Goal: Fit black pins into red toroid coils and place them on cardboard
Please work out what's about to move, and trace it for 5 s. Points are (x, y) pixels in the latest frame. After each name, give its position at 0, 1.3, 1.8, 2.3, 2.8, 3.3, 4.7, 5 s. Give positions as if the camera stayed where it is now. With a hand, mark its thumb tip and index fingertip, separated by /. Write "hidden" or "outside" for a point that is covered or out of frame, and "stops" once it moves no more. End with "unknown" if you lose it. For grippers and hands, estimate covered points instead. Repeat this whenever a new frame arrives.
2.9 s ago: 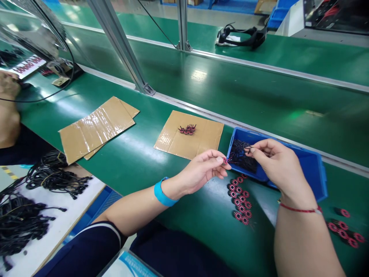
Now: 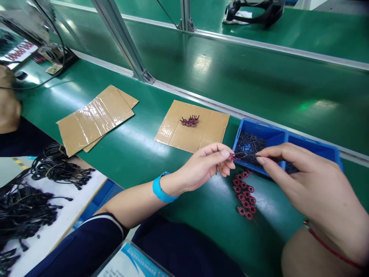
red toroid coil: (232, 156) (233, 160) (222, 141) (172, 101) (224, 147) (243, 180) (190, 136) (182, 126)
black pin: (254, 156) (244, 161) hidden hidden hidden hidden hidden hidden
left hand: (232, 151)/(232, 155) (235, 155)/(233, 158) (219, 137)/(226, 134) (172, 101)/(173, 100) (228, 150)/(222, 141) (248, 189)/(242, 177) (188, 139)/(191, 137) (179, 129)/(180, 124)
right hand: (260, 158)/(256, 159) (254, 165)/(249, 162) (242, 162)/(239, 158) (182, 167)/(185, 166) (235, 165)/(234, 158) (272, 178)/(273, 175) (308, 170)/(309, 164) (281, 171)/(282, 169)

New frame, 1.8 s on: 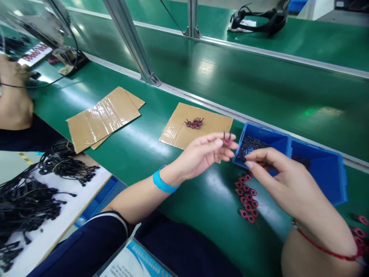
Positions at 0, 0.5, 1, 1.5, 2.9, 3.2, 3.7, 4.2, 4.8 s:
red toroid coil: (227, 143) (179, 103) (229, 149) (247, 181) (194, 137) (186, 128) stops
red toroid coil: hidden hidden hidden hidden hidden hidden (237, 183) (242, 175) (245, 178)
left hand: (224, 139)/(231, 136) (179, 103)/(180, 102) (233, 152)/(226, 143) (252, 190)/(245, 179) (192, 140)/(195, 139) (184, 130)/(185, 125) (232, 188)/(235, 180) (243, 182)/(245, 176) (252, 183)/(247, 176)
right hand: (246, 164)/(243, 161) (186, 168)/(188, 166) (239, 166)/(238, 160) (275, 181)/(276, 178) (311, 176)/(312, 170) (284, 176)/(285, 174) (283, 169)/(276, 169) (291, 170)/(284, 168) (274, 174)/(270, 175)

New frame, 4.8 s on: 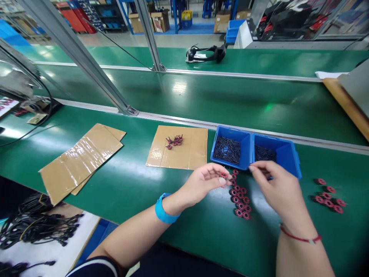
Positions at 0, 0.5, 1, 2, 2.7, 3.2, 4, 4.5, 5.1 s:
red toroid coil: (225, 178) (229, 187) (229, 190) (228, 186) (225, 182) (222, 175) (225, 179) stops
black pin: hidden hidden hidden (233, 185) (230, 180) (226, 171) hidden hidden hidden
left hand: (230, 181)/(227, 176) (237, 194)/(231, 187) (236, 194)/(235, 192) (234, 191)/(232, 188) (232, 186)/(230, 183) (227, 176)/(226, 172) (230, 182)/(221, 171) (227, 177)/(226, 175) (225, 172)/(225, 176)
right hand: (250, 168)/(248, 169) (238, 176)/(237, 179) (241, 178)/(241, 181) (239, 180)/(235, 182) (234, 179)/(232, 180) (237, 177)/(232, 169) (232, 177)/(228, 172) (249, 171)/(247, 172) (238, 176)/(238, 179)

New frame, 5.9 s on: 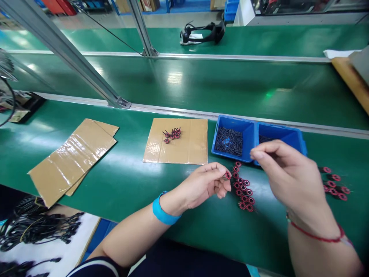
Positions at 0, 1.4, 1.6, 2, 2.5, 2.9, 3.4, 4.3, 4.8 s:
red toroid coil: (227, 175) (229, 172) (229, 171) (226, 168) (226, 167) (225, 163) (224, 162) (224, 162) (218, 152)
black pin: hidden (236, 158) (239, 157) (229, 159) (228, 165) (220, 155) hidden hidden hidden
left hand: (228, 168)/(227, 176) (226, 165)/(229, 169) (224, 164)/(228, 168) (221, 161)/(225, 165) (220, 161)/(224, 165) (221, 162)/(221, 158) (222, 163)/(219, 159) (221, 163)/(219, 158) (211, 152)/(211, 152)
right hand: (248, 151)/(245, 153) (238, 154)/(238, 155) (240, 153)/(240, 154) (240, 153)/(239, 155) (235, 156)/(235, 158) (239, 153)/(241, 150) (239, 155)/(240, 153) (236, 160)/(233, 155) (222, 142)/(219, 141)

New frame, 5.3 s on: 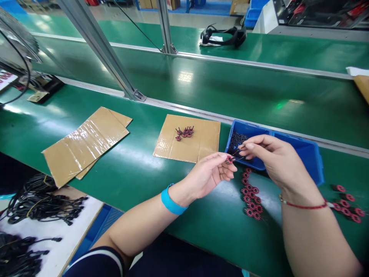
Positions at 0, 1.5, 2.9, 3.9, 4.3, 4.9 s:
red toroid coil: (229, 159) (228, 161) (187, 138) stops
red toroid coil: hidden hidden hidden (242, 174) (234, 164) (233, 165)
left hand: (228, 154)/(231, 159) (228, 153)/(231, 159) (232, 191)/(233, 186) (244, 176)/(243, 171) (236, 167)/(235, 161) (243, 172)/(234, 162)
right hand: (244, 144)/(243, 145) (248, 154)/(239, 144) (277, 143)/(273, 142) (271, 155)/(265, 160) (238, 167)/(238, 175) (253, 154)/(253, 157)

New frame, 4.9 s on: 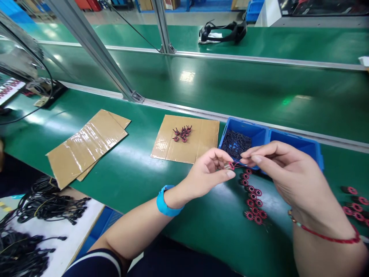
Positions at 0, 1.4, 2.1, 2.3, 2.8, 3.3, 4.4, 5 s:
red toroid coil: (229, 166) (231, 168) (229, 166) (229, 166) (224, 158) (227, 162) (227, 164) (230, 166)
left hand: (239, 175)/(230, 163) (237, 175)/(239, 168) (236, 173)/(237, 165) (235, 172)/(236, 164) (231, 162)/(230, 155) (234, 168)/(226, 160) (235, 172)/(225, 160) (238, 176)/(228, 163)
right hand: (249, 155)/(250, 158) (241, 163)/(243, 171) (241, 163)/(238, 163) (239, 161)/(237, 164) (238, 161)/(231, 155) (231, 163)/(229, 161) (238, 165)/(234, 161) (235, 167)/(234, 167)

